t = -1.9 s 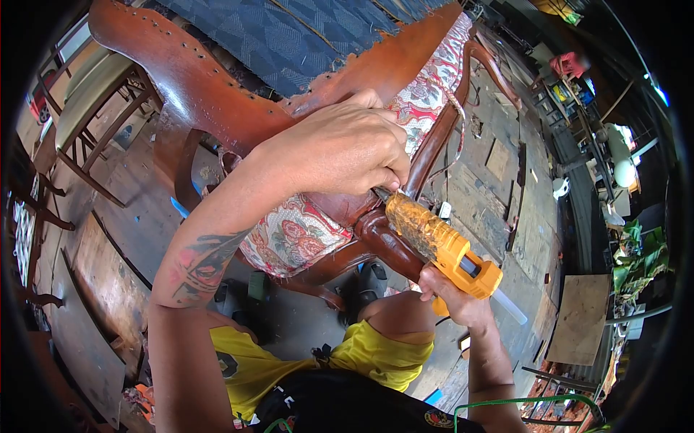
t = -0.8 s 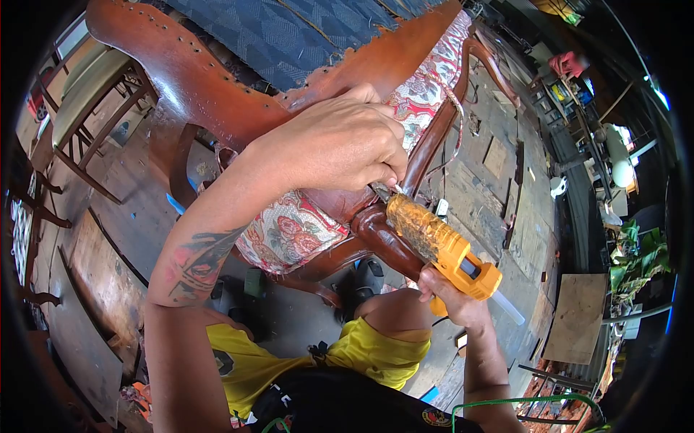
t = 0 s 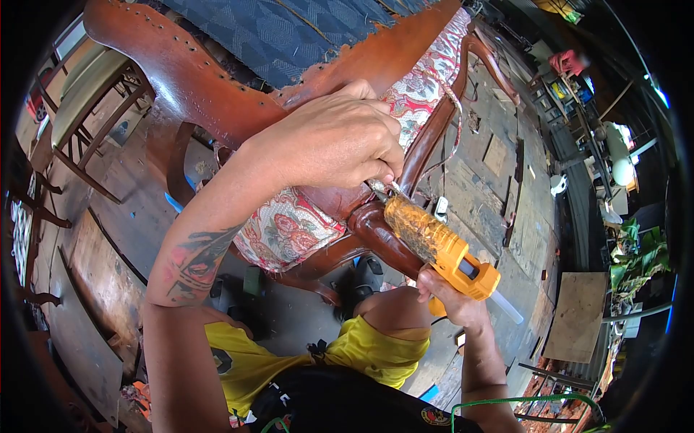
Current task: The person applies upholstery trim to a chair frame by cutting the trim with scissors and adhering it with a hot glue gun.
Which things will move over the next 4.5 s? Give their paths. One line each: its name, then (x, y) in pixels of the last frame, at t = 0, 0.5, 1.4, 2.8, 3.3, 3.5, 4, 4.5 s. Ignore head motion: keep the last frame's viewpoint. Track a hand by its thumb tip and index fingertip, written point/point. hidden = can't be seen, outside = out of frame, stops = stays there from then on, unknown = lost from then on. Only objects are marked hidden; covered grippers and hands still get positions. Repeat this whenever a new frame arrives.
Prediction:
yellow hot glue gun: (442, 249) (442, 249) (445, 253) (445, 254) (451, 254) (452, 250) (450, 246) (519, 270)
floral fabric trim cord: (460, 117) (459, 118) (459, 119) (458, 120) (457, 118) (457, 118) (462, 125) (467, 131)
right hand: (419, 274)/(421, 279) (421, 274)/(422, 280) (420, 281)/(422, 276) (426, 277)/(425, 283) (428, 283)/(427, 281) (427, 281)/(427, 275) (428, 276)/(429, 273) (504, 293)/(483, 279)

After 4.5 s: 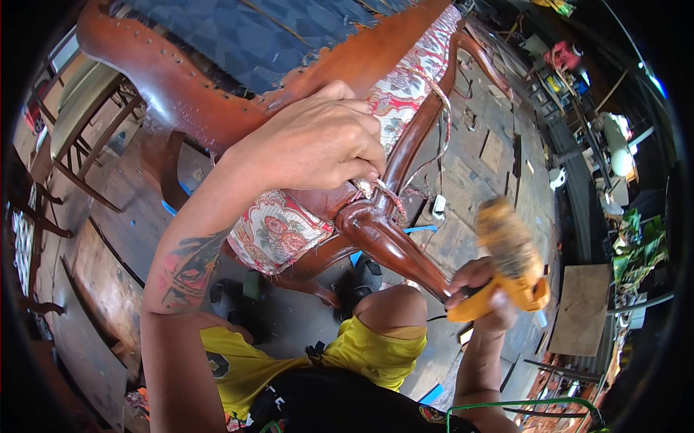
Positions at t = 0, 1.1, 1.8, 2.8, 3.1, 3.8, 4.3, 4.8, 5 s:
floral fabric trim cord: (449, 126) (467, 163) stops
left hand: (367, 178)/(369, 171) (325, 167)/(343, 150) (333, 181)/(360, 171) (334, 185)/(356, 176) stops
right hand: (496, 289)/(475, 276) (466, 227)/(456, 225) (399, 201)/(407, 191) (394, 217)/(390, 198) stops

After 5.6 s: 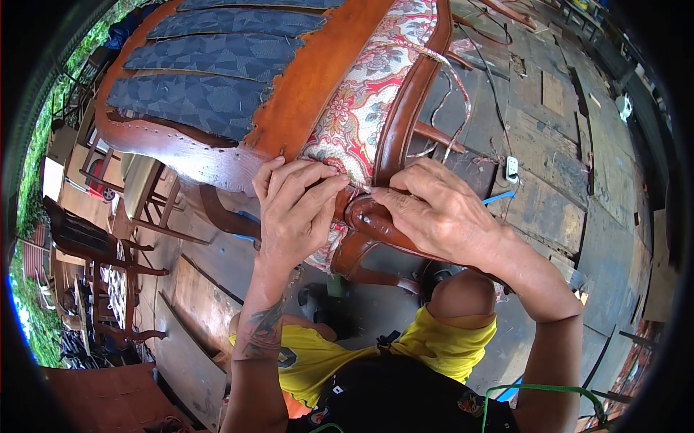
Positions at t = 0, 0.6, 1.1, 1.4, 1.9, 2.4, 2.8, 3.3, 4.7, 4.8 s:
left hand: (330, 193)/(343, 179) (330, 193)/(343, 181) (330, 193)/(344, 181) (330, 194)/(346, 181) (330, 199)/(348, 185) (334, 199)/(354, 186) (337, 199)/(356, 186) (336, 201)/(351, 184) (331, 198)/(342, 181) (321, 194)/(329, 177)

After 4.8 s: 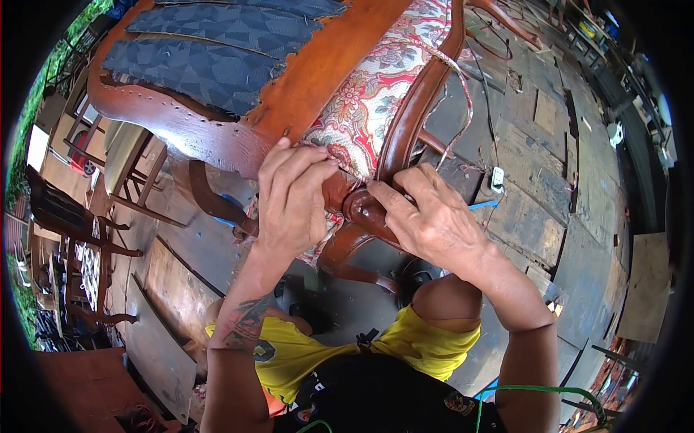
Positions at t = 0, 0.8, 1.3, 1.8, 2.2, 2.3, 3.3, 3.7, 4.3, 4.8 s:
floral fabric trim cord: (468, 122) (469, 121) (470, 121) (461, 120) (466, 122) (467, 121) (464, 125) (471, 128) (481, 135) (483, 137)
left hand: (322, 181)/(335, 164) (345, 195)/(362, 181) (333, 188)/(347, 166) (342, 198)/(359, 181) (337, 200)/(363, 183) (336, 201)/(363, 183) (340, 197)/(362, 178) (337, 193)/(357, 177) (362, 181)/(362, 169) (362, 179)/(361, 172)
right hand: (392, 214)/(378, 180) (388, 215)/(379, 181) (391, 215)/(378, 183) (390, 213)/(376, 185) (390, 212)/(377, 184) (390, 212)/(378, 184) (387, 212)/(379, 186) (387, 213)/(381, 185) (390, 216)/(386, 187) (392, 215)/(392, 190)

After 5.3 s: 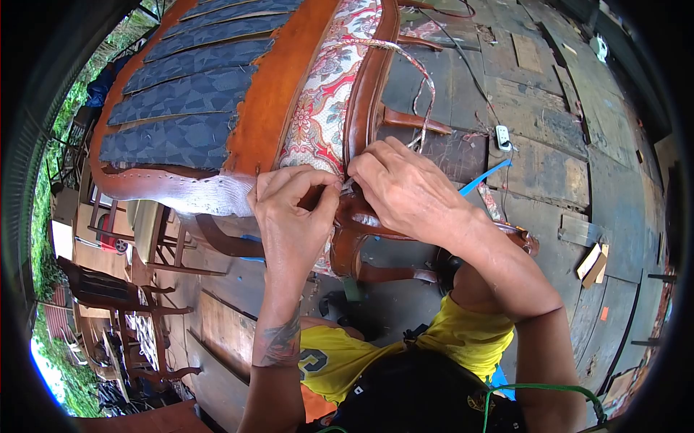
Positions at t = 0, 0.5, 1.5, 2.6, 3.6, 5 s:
left hand: (330, 188)/(328, 181) (333, 189)/(329, 183) (334, 191)/(329, 186) (334, 192)/(328, 186) (330, 206)/(338, 188) (337, 206)/(340, 190)
right hand: (373, 187)/(369, 173) (365, 174)/(354, 164) (357, 174)/(341, 170) (369, 175)/(363, 172) (361, 177)/(347, 173) (374, 192)/(354, 180)

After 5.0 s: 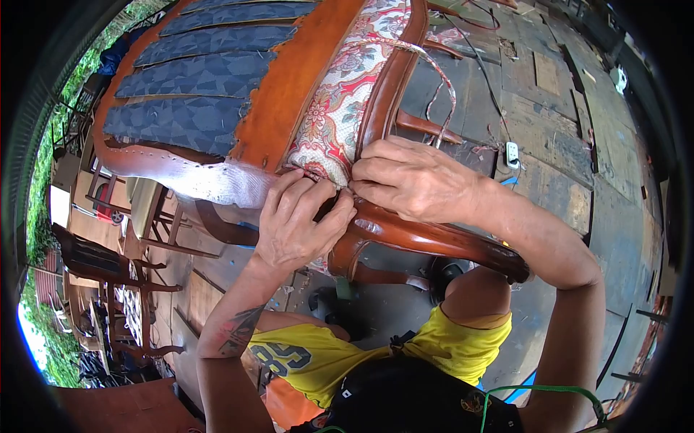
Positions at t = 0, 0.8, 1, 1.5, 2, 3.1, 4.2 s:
floral fabric trim cord: (452, 108) (448, 109) (448, 107) (444, 108) (426, 104) (436, 104) (352, 169)
left hand: (342, 209)/(348, 194) (343, 212)/(347, 196) (344, 212)/(345, 196) (310, 202)/(317, 185) (339, 213)/(338, 190) (337, 210)/(335, 189) (232, 273)/(240, 260)
right hand: (383, 201)/(364, 186) (388, 201)/(362, 187) (390, 199)/(361, 186) (383, 210)/(362, 185) (375, 223)/(359, 191) (373, 218)/(357, 188) (373, 189)/(357, 179)

